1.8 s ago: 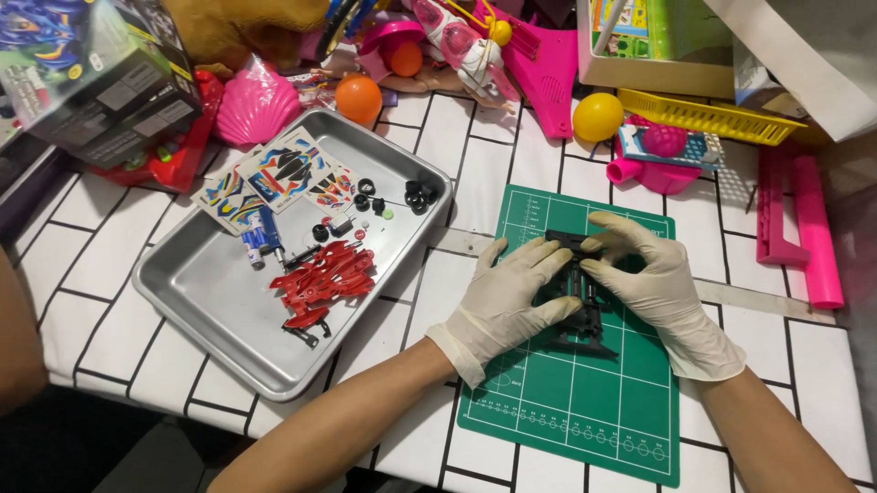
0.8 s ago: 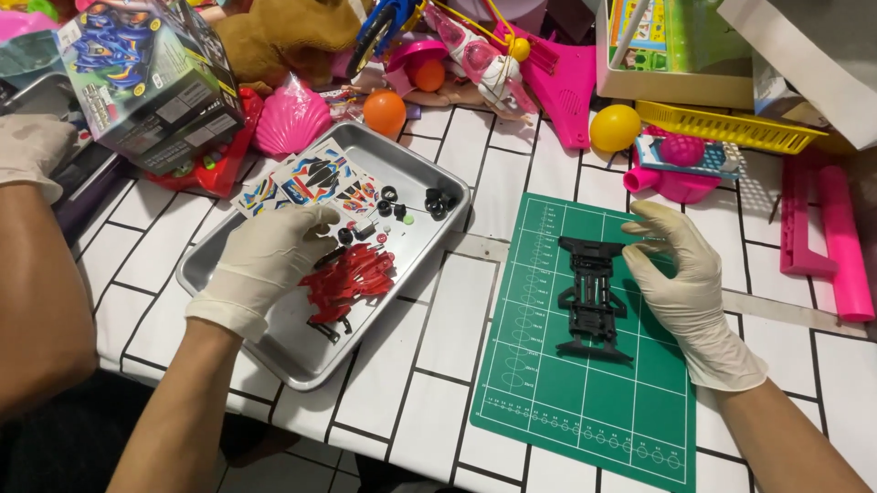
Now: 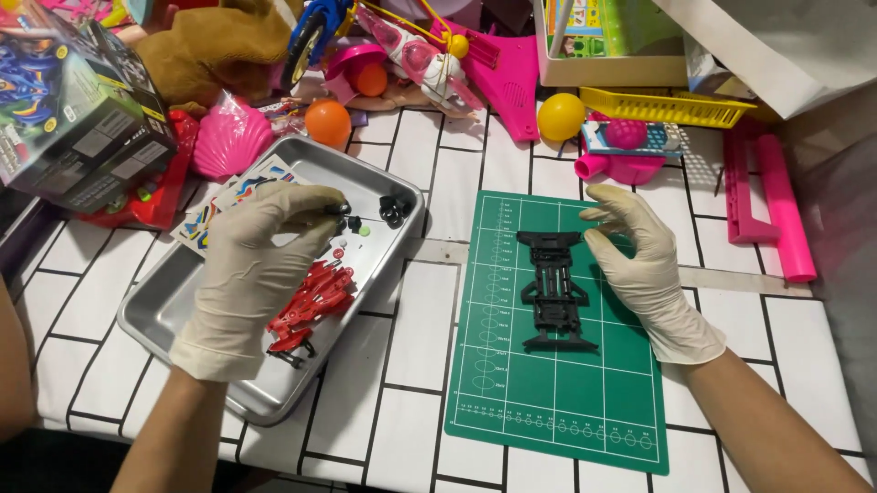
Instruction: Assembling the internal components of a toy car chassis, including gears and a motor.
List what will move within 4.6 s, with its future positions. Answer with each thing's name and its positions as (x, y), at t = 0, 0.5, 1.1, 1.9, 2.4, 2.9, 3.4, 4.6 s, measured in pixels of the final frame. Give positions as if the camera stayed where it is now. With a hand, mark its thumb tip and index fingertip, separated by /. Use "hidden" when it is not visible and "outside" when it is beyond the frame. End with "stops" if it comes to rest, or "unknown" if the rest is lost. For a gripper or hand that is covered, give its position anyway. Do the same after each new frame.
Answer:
small black plastic cover piece: (337, 210) (515, 244) (530, 263) (529, 256) (537, 253) (512, 263) (513, 260) (577, 219)
left hand: (337, 224)/(338, 193) (516, 238)/(510, 207) (516, 273)/(510, 214) (516, 267)/(507, 247) (522, 264)/(511, 224) (513, 258)/(507, 231) (520, 260)/(503, 236) (310, 226)/(312, 210)
right hand: (589, 229)/(592, 189) (586, 230)/(594, 194) (550, 265)/(561, 264) (549, 250)/(558, 264) (555, 244)/(553, 250) (542, 261)/(548, 247) (523, 279)/(526, 267) (597, 221)/(595, 210)

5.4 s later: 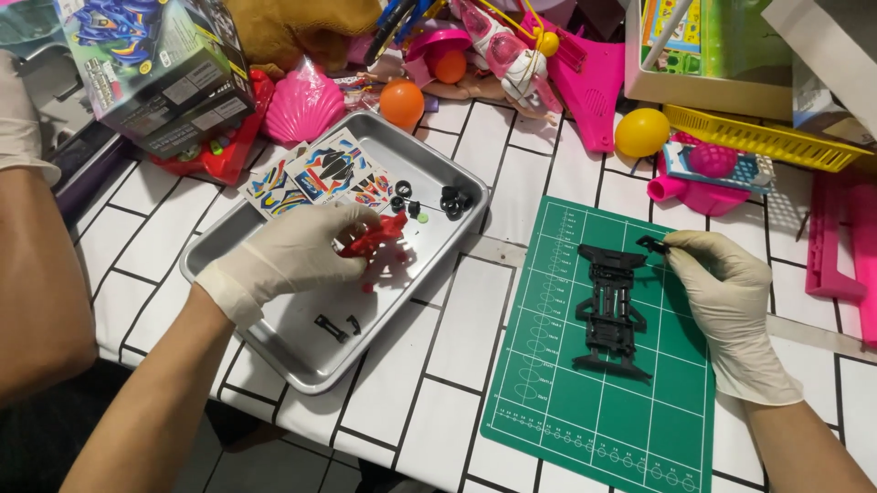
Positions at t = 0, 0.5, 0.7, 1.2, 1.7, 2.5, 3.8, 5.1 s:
small black plastic cover piece: (652, 245) (651, 245) (652, 246) (652, 245) (681, 233) stops
red toy car body shell: (375, 241) (306, 242) (283, 258) stops
left hand: (364, 263)/(384, 236) (288, 246)/(326, 206) (315, 238)/(326, 195) (397, 239)/(407, 229) (458, 274)/(477, 251) (616, 228)/(613, 206) (593, 257)/(605, 235) (606, 264)/(611, 255)
right hand: (670, 251)/(669, 237) (669, 251)/(667, 237) (669, 252)/(667, 238) (668, 252)/(666, 239) (701, 241)/(696, 228) (679, 238)/(679, 224) (634, 262)/(629, 263) (624, 280)/(620, 272)

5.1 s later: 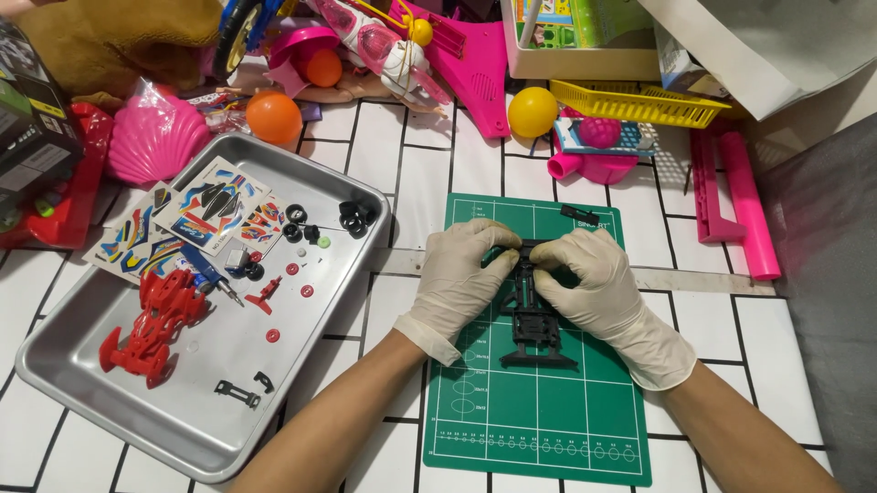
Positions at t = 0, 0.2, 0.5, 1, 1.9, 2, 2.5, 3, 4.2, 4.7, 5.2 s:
small black plastic cover piece: (580, 215) (580, 215) (580, 215) (580, 215) (580, 215) (580, 215) (580, 215) (580, 215) (551, 244) (541, 249) (540, 252)
left hand: (517, 255)/(520, 245) (519, 252)/(521, 243) (522, 259)/(519, 244) (529, 253)/(526, 237) (526, 251)/(529, 238) (522, 257)/(527, 239) (535, 282)/(534, 241) (524, 252)/(525, 217) (532, 249)/(530, 208) (532, 248)/(531, 228) (530, 248)/(531, 228)
right hand: (538, 267)/(531, 260) (537, 267)/(530, 261) (537, 269)/(528, 258) (542, 264)/(534, 239) (540, 266)/(531, 246) (544, 265)/(534, 245) (568, 248)/(555, 234) (609, 216)/(604, 199) (569, 239)/(556, 231) (557, 252)/(552, 241) (560, 260)/(555, 254)

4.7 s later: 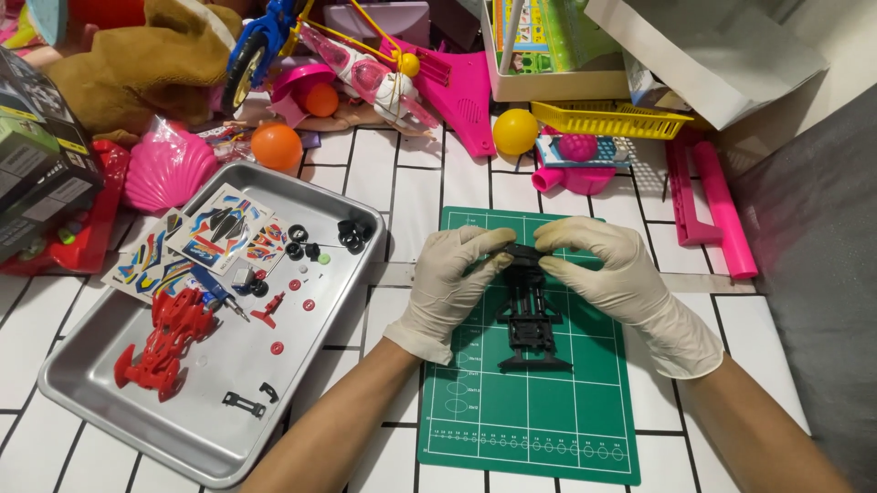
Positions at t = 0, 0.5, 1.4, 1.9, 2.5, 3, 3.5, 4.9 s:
left hand: (515, 254)/(513, 235) (514, 254)/(514, 236) (518, 282)/(523, 253) (521, 282)/(521, 264) (519, 281)/(521, 265) (517, 284)/(520, 269) (514, 274)/(513, 257) (505, 263)/(500, 232)
right hand: (538, 256)/(533, 246) (544, 264)/(538, 259) (539, 272)/(536, 271) (537, 274)/(538, 272) (537, 270)/(538, 272) (538, 267)/(537, 271) (532, 276)/(528, 256) (533, 269)/(528, 245)

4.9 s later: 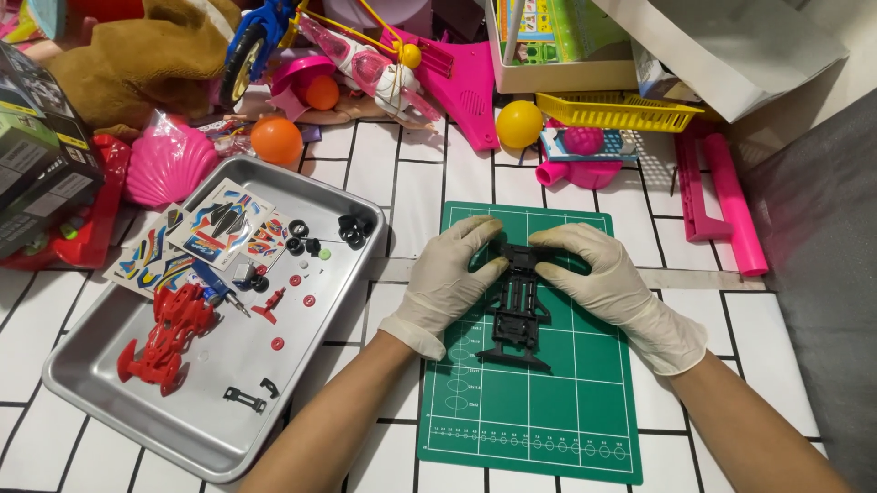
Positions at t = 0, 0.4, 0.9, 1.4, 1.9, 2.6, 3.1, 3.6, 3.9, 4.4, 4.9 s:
left hand: (507, 260)/(502, 229) (513, 263)/(505, 235) (512, 260)/(505, 235) (507, 261)/(509, 249) (509, 264)/(511, 254) (495, 247)/(508, 221) (499, 247)/(501, 197) (333, 185)/(337, 165) (312, 235)/(314, 217) (333, 247)/(342, 234) (367, 217)/(377, 201)
right hand: (535, 266)/(530, 241) (537, 264)/(535, 222) (539, 265)/(535, 225) (534, 260)/(532, 231) (533, 260)/(530, 234) (542, 248)/(538, 225) (547, 248)/(539, 228) (546, 252)/(537, 233) (547, 253)/(537, 235) (548, 252)/(538, 232) (550, 247)/(543, 228)

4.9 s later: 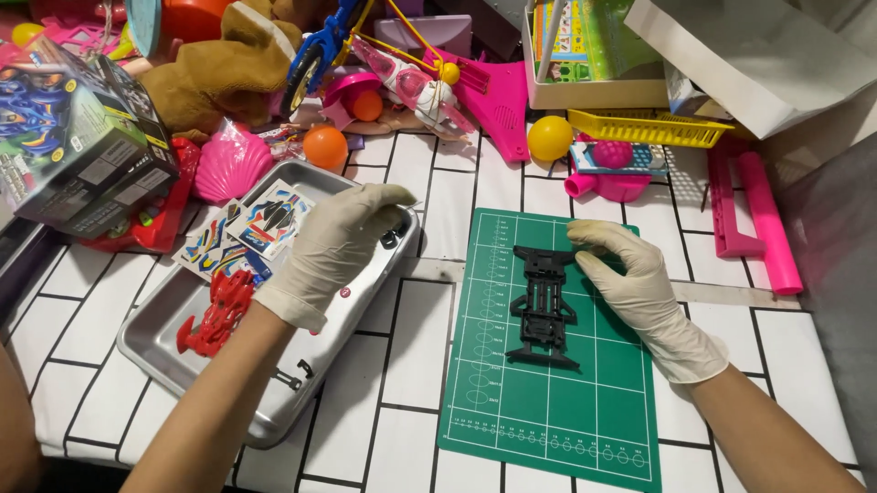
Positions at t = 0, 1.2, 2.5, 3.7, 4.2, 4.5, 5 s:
small black wheel: (350, 243) (350, 243) (545, 260) (535, 274) hidden hidden hidden
thin metal axle: hidden (588, 233) (555, 260) (540, 275) (545, 279) (544, 278) (535, 273)
left hand: (402, 215)/(412, 201) (499, 240)/(498, 210) (536, 276)/(539, 249) (534, 278)/(538, 255) (535, 284)/(544, 262) (534, 284)/(540, 261) (531, 277)/(537, 254)
right hand: (574, 252)/(567, 234) (585, 233)/(582, 225) (557, 255)/(552, 253) (548, 272)/(540, 270) (553, 276)/(537, 281) (552, 277)/(536, 284) (548, 276)/(538, 272)

